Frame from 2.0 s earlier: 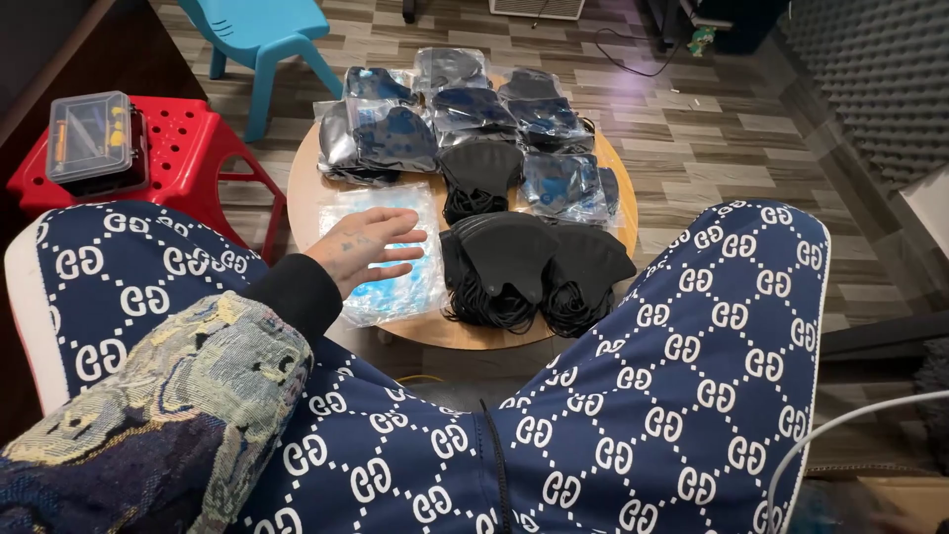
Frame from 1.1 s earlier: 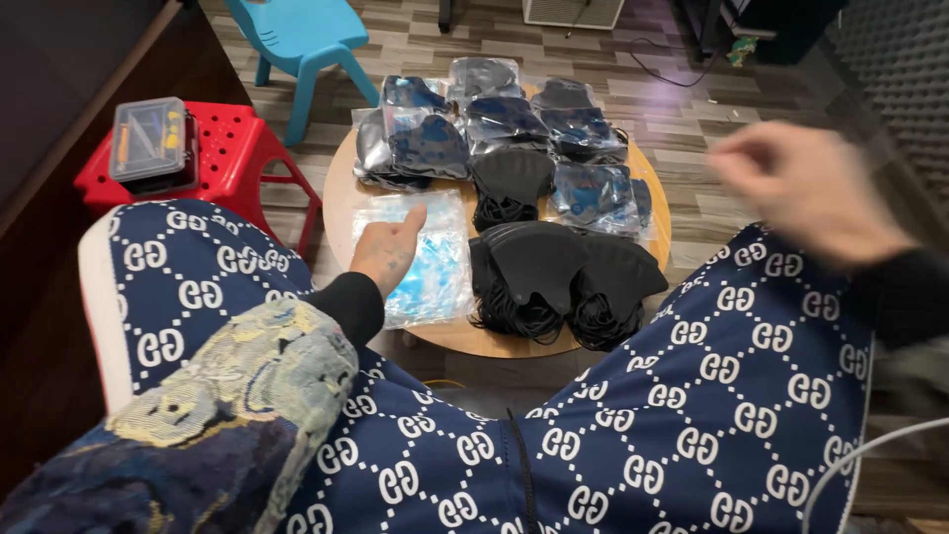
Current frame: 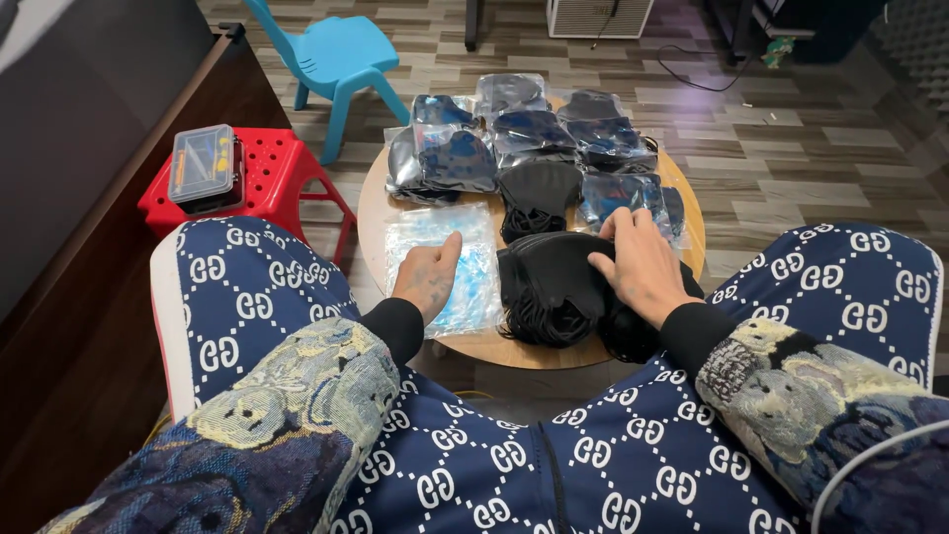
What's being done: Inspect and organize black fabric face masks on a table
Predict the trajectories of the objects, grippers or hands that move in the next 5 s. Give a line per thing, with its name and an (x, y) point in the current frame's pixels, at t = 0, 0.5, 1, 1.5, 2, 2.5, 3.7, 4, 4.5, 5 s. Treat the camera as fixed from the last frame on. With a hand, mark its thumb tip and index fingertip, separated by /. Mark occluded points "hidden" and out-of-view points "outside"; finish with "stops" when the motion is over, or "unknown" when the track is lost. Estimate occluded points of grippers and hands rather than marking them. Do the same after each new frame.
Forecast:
black fabric face mask: (564, 267) (549, 262) (481, 263) (486, 275) (490, 276) (486, 272) hidden hidden hidden hidden
black fabric face mask: hidden hidden (564, 271) (564, 271) (569, 270) (571, 266) (527, 282) (530, 271) (530, 280) (493, 278)
left hand: (456, 234)/(439, 273) (530, 231)/(514, 248) (485, 236)/(474, 250) (486, 249)/(467, 263) (484, 252)/(467, 266) (484, 246)/(469, 261) (508, 230)/(507, 256) (486, 225)/(504, 217) (514, 238)/(527, 242) (481, 248)/(475, 266)
right hand: (593, 259)/(608, 237) (577, 236)/(577, 227) (582, 251)/(589, 240) (584, 274)/(603, 241) (598, 257)/(609, 240) (604, 239)/(597, 242) (550, 257)/(545, 267) (558, 250)/(548, 264) (549, 255)/(540, 271) (581, 262)/(588, 245)

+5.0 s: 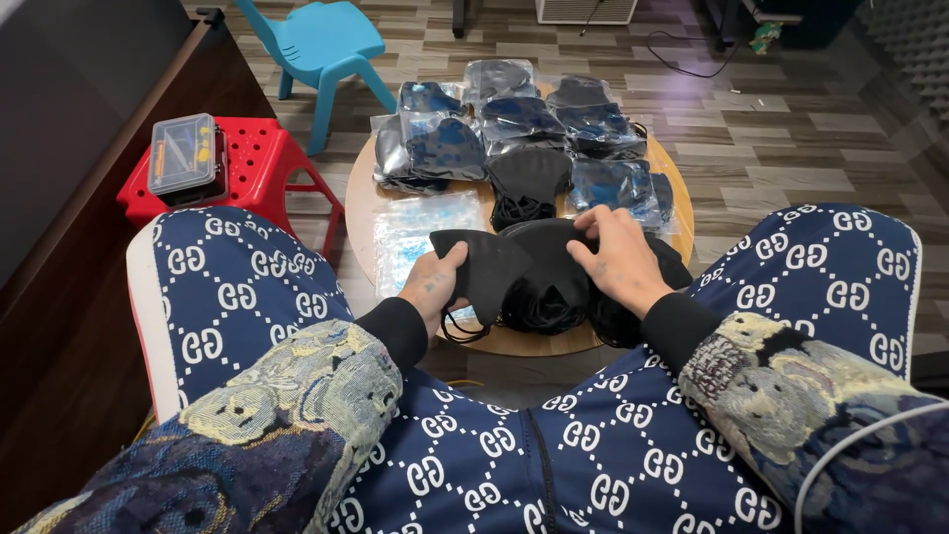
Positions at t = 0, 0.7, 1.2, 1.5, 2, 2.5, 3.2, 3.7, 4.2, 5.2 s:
black fabric face mask: (553, 255) (553, 255) (562, 248) (567, 241) (511, 271) (516, 265) (521, 259) (520, 264) (488, 264) (491, 266)
left hand: (470, 236)/(465, 254) (477, 239)/(471, 258) (480, 238)/(472, 258) (476, 239)/(467, 257) (495, 234)/(488, 254) (493, 216)/(509, 249) (474, 210)/(491, 203) (487, 205)/(512, 221) (474, 237)/(473, 260) (477, 238)/(474, 258)
right hand: (572, 249)/(578, 231) (581, 249)/(600, 227) (593, 236)/(602, 226) (603, 228)/(609, 219) (551, 250)/(551, 239) (539, 246)/(550, 250) (549, 236)/(539, 256) (544, 239)/(538, 258) (578, 245)/(585, 235) (601, 222)/(599, 216)

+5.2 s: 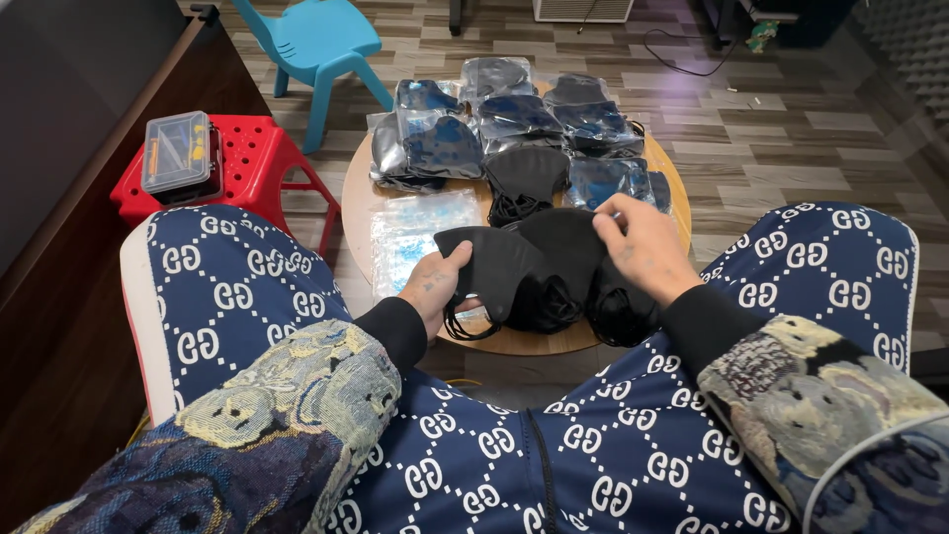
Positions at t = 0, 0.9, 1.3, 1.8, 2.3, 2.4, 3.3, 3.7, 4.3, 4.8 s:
black fabric face mask: (564, 246) (517, 259) (519, 262) (519, 256) (519, 259) (518, 261) (493, 266) (492, 267) (474, 256) hidden
black fabric face mask: hidden hidden hidden hidden hidden hidden (558, 254) (558, 254) (564, 248) (512, 267)
left hand: (476, 236)/(473, 256) (496, 227)/(502, 253) (482, 206)/(511, 244) (471, 206)/(492, 215) (470, 206)/(495, 209) (474, 199)/(499, 209) (483, 235)/(475, 256) (485, 235)/(472, 257) (464, 233)/(460, 253) (504, 229)/(500, 253)
right hand: (599, 220)/(597, 214) (553, 246)/(557, 242) (546, 244)/(557, 239) (545, 234)/(542, 253) (543, 236)/(537, 257) (544, 235)/(537, 256) (574, 256)/(595, 226) (581, 246)/(601, 227) (593, 221)/(588, 217) (544, 249)/(548, 246)

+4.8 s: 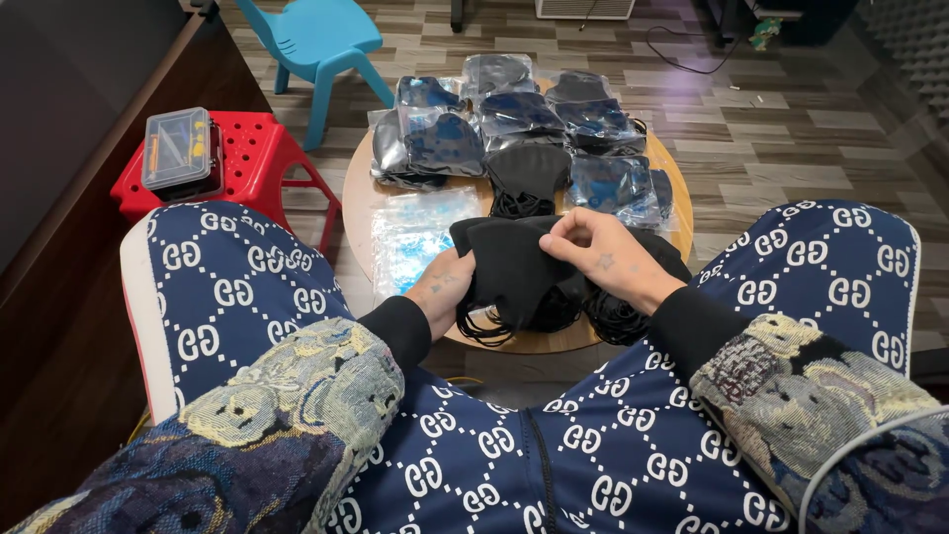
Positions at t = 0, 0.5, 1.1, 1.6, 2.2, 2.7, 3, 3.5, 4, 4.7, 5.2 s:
black fabric face mask: (513, 264) (519, 264) (520, 256) (521, 257) (493, 259) (492, 263) (490, 260) hidden hidden hidden hidden
black fabric face mask: hidden hidden hidden hidden (558, 251) (558, 251) (561, 248) (531, 270) (511, 263) (516, 264) (517, 257)
left hand: (505, 226)/(501, 250) (493, 205)/(505, 244) (472, 207)/(490, 203) (484, 201)/(509, 209) (480, 232)/(469, 247) (481, 233)/(470, 247) (480, 234)/(469, 249) (474, 227)/(469, 244) (503, 227)/(504, 250) (499, 215)/(502, 244) (465, 198)/(492, 200)
right hand: (545, 246)/(549, 243) (541, 239)/(549, 238) (544, 228)/(539, 249) (541, 229)/(536, 249) (572, 248)/(583, 230) (581, 246)/(599, 232) (591, 234)/(593, 223) (564, 241)/(556, 236) (542, 243)/(546, 242) (537, 236)/(535, 248) (539, 230)/(527, 251)

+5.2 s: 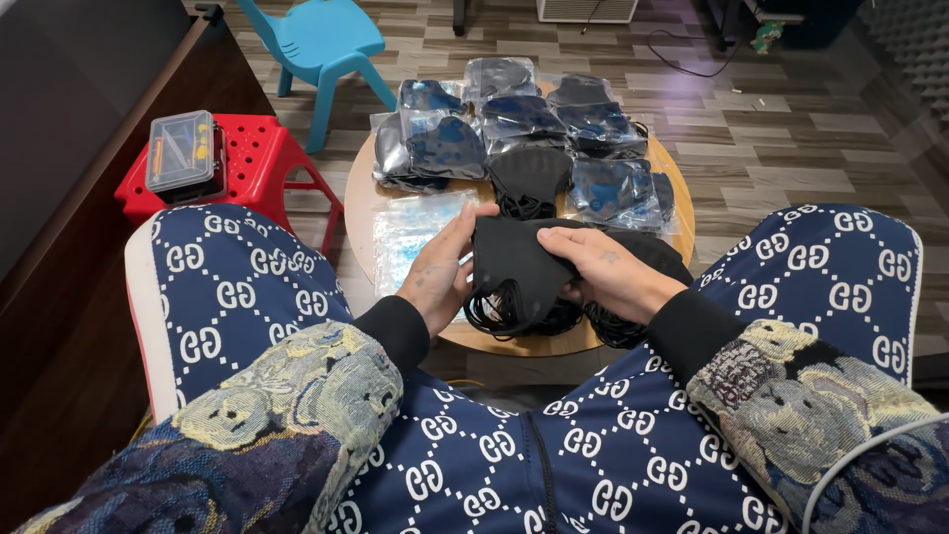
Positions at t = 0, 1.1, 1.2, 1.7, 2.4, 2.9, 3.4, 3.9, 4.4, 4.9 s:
black fabric face mask: (519, 263) (495, 259) (496, 259) (494, 260) (471, 252) hidden hidden hidden hidden hidden
black fabric face mask: hidden (561, 256) (561, 256) (561, 256) (563, 249) (521, 266) (519, 267) (520, 256) (518, 260) (495, 264)
left hand: (468, 204)/(494, 205) (484, 235)/(473, 252) (485, 236)/(473, 253) (488, 234)/(476, 251) (461, 229)/(451, 244) (501, 232)/(498, 253) (497, 218)/(502, 248) (467, 203)/(487, 200) (476, 204)/(502, 208) (484, 233)/(481, 251)
right hand: (541, 236)/(529, 256) (573, 255)/(592, 229) (574, 259)/(594, 230) (581, 248)/(600, 223) (595, 222)/(587, 221) (545, 246)/(549, 242) (539, 239)/(548, 234) (544, 230)/(537, 250) (538, 233)/(531, 254) (561, 238)/(566, 235)

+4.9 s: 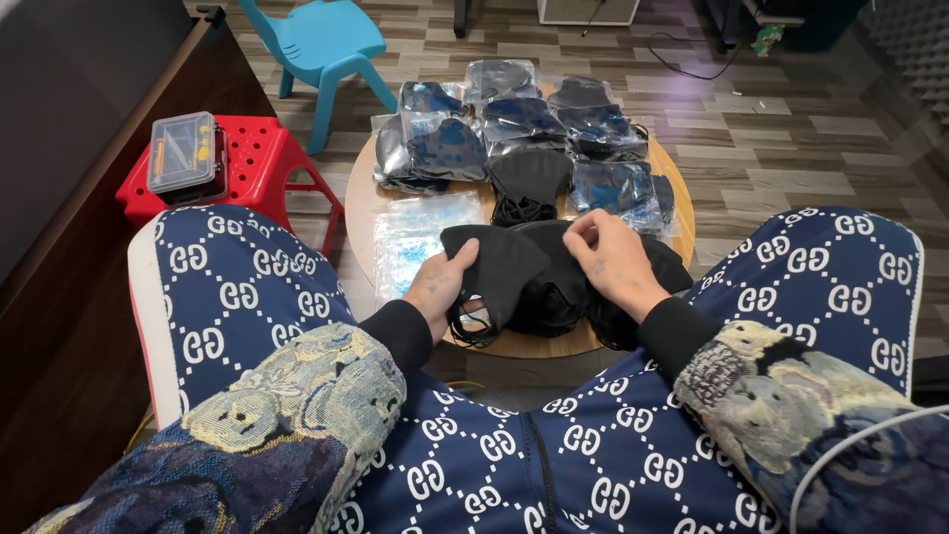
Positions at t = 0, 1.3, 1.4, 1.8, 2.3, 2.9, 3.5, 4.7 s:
black fabric face mask: (560, 258) (573, 231) (585, 229) (516, 270) (520, 267) (517, 260) (517, 260) (494, 267)
left hand: (486, 233)/(483, 251) (479, 230)/(468, 248) (468, 229)/(459, 245) (484, 225)/(483, 246) (503, 223)/(514, 252) (487, 207)/(497, 232) (476, 200)/(502, 202) (483, 235)/(472, 256)
right hand: (562, 238)/(568, 236) (604, 219)/(603, 205) (622, 210)/(617, 197) (552, 247)/(539, 244) (544, 249)/(554, 242) (542, 234)/(537, 256) (538, 230)/(536, 253) (581, 250)/(603, 233)

